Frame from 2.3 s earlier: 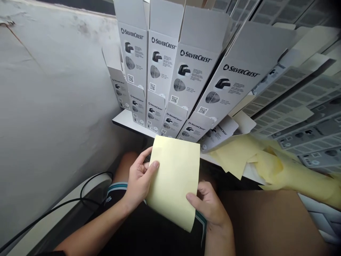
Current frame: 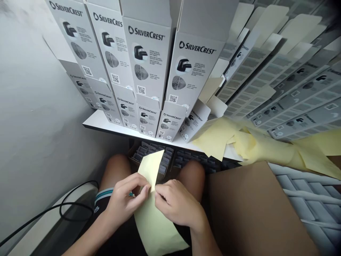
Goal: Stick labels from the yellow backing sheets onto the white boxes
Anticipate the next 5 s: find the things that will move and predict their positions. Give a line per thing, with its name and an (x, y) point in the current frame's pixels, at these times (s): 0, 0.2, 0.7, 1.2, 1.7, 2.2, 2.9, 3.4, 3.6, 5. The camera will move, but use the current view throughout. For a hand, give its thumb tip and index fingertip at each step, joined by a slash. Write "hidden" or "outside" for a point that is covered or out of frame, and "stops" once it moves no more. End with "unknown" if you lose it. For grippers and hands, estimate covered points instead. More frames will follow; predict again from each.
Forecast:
yellow label backing sheet: (153, 203) (154, 206) (156, 193) (250, 139) (229, 141) (301, 151) stops
white SilverCrest box with open top: (194, 121) (194, 121) (194, 121) (194, 121) (194, 121) (194, 121) (196, 119) (214, 160) (226, 178) (253, 132)
left hand: (148, 186)/(149, 192) (152, 191)/(154, 191) (138, 181)/(139, 188) (156, 186)/(156, 194) (168, 182)/(165, 191) (185, 168)/(187, 166) (183, 184)/(184, 187) (201, 199)/(190, 146) (205, 203)/(210, 160) (235, 179)/(244, 162)
right hand: (156, 194)/(167, 202) (156, 197)/(166, 204) (174, 199)/(185, 208) (278, 129)/(267, 139) (241, 129)/(244, 124) (202, 160)/(199, 165) (200, 130)/(198, 132) (223, 164)/(224, 173) (237, 178)/(238, 190) (260, 198)/(249, 203)

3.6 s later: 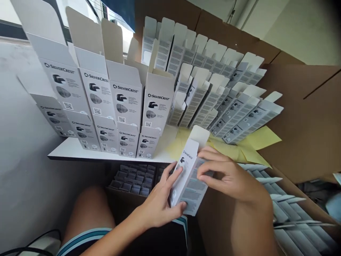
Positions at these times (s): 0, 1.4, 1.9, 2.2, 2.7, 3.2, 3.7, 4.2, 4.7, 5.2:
white SilverCrest box with open top: (191, 178) (198, 143) (196, 143) (195, 146) (195, 148) (189, 150) (201, 123) (192, 88) (188, 88) (185, 89)
left hand: (184, 205)/(181, 167) (195, 176)/(196, 163) (192, 175)/(195, 162) (189, 175)/(193, 164) (187, 177)/(192, 167) (173, 169)/(185, 172) (173, 159)/(178, 148) (176, 162)/(176, 151) stops
right hand: (196, 175)/(198, 183) (207, 183)/(201, 188) (196, 181)/(194, 182) (195, 183)/(190, 181) (197, 178)/(193, 180) (195, 168)/(208, 145) (197, 130)/(212, 124) (181, 95)/(199, 89) (178, 95)/(195, 90) (177, 98)/(192, 91)

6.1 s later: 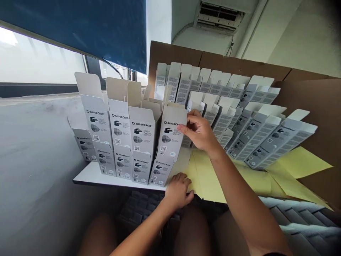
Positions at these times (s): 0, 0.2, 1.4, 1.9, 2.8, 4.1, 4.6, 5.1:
yellow label backing sheet: (207, 178) (207, 178) (207, 178) (230, 206) (170, 239) (143, 236) (145, 239) outside
white SilverCrest box with open top: (172, 131) (187, 122) (186, 164) stops
left hand: (192, 192)/(190, 184) (191, 192)/(191, 184) (185, 186)/(176, 168) (197, 195)/(209, 198) (156, 243)/(155, 228) (133, 231)/(137, 231) (147, 251)/(149, 242) (152, 251)/(152, 251)
right hand: (176, 126)/(180, 128) (199, 118)/(199, 119) (220, 202)/(214, 188) (257, 230)/(250, 232) (181, 249)/(171, 240) (156, 252)/outside (155, 246)/outside (155, 246)/outside

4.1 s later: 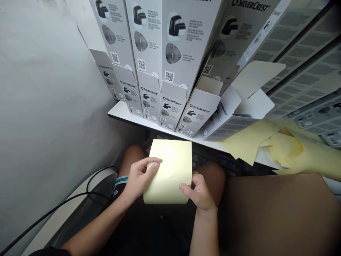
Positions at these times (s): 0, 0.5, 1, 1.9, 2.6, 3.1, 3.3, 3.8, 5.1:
yellow label backing sheet: (169, 171) (172, 175) (178, 195) (186, 191) (282, 136) outside stops
white SilverCrest box with open top: (232, 115) (232, 115) (232, 115) (232, 115) (232, 115) (232, 115) (232, 115) (231, 118) (290, 146)
left hand: (158, 164)/(162, 164) (171, 180)/(173, 176) (175, 182)/(175, 182) (169, 173)/(169, 182) unknown
right hand: (178, 184)/(176, 188) (178, 180)/(182, 191) (178, 180)/(188, 196) (186, 187)/(193, 203) (295, 108)/(293, 112) (223, 181)/(219, 165) (224, 171)/(217, 176) (244, 138)/(237, 139) (305, 193)/(322, 200)

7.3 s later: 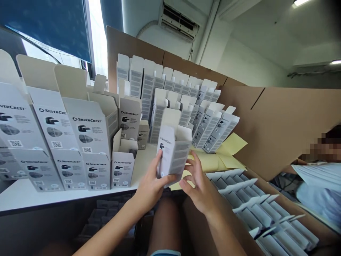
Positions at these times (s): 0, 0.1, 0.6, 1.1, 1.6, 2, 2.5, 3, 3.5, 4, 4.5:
yellow label backing sheet: (184, 171) (184, 171) (184, 171) (184, 171) (184, 171) (184, 171) (184, 171) (156, 171) (130, 227) (118, 240) (135, 228)
white SilverCrest box with open top: (173, 153) (181, 153) (213, 127) (198, 116) (196, 115) (193, 115) stops
left hand: (160, 179)/(174, 178) (167, 175)/(180, 175) (172, 179)/(171, 165) (173, 181)/(170, 169) (175, 182)/(171, 170) (177, 183)/(171, 170) (170, 177)/(170, 169) (166, 171)/(168, 168) (147, 185)/(150, 184) (127, 221)/(129, 203) (139, 236)/(142, 230)
right hand: (177, 180)/(188, 152) (179, 171)/(189, 151) (202, 134)/(214, 131) (190, 122)/(201, 118) (187, 122)/(199, 118) (188, 123)/(200, 118) (181, 160)/(175, 147) (184, 177)/(179, 173) outside/(145, 240) (148, 236)/(144, 242) (152, 234)/(162, 251)

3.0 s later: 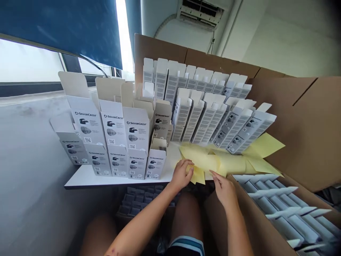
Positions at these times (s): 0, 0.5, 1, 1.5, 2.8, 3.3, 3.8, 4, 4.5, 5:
yellow label backing sheet: (197, 169) (180, 196) (175, 218) (177, 217) hidden hidden (173, 218) (172, 220) (172, 223) (164, 235)
left hand: (192, 169)/(194, 166) (180, 180)/(180, 179) (167, 206)/(164, 193) (177, 220)/(179, 216) unknown
right hand: (211, 177)/(205, 172) (186, 241)/(182, 225) (186, 222)/(181, 227) (188, 222)/(197, 237) unknown

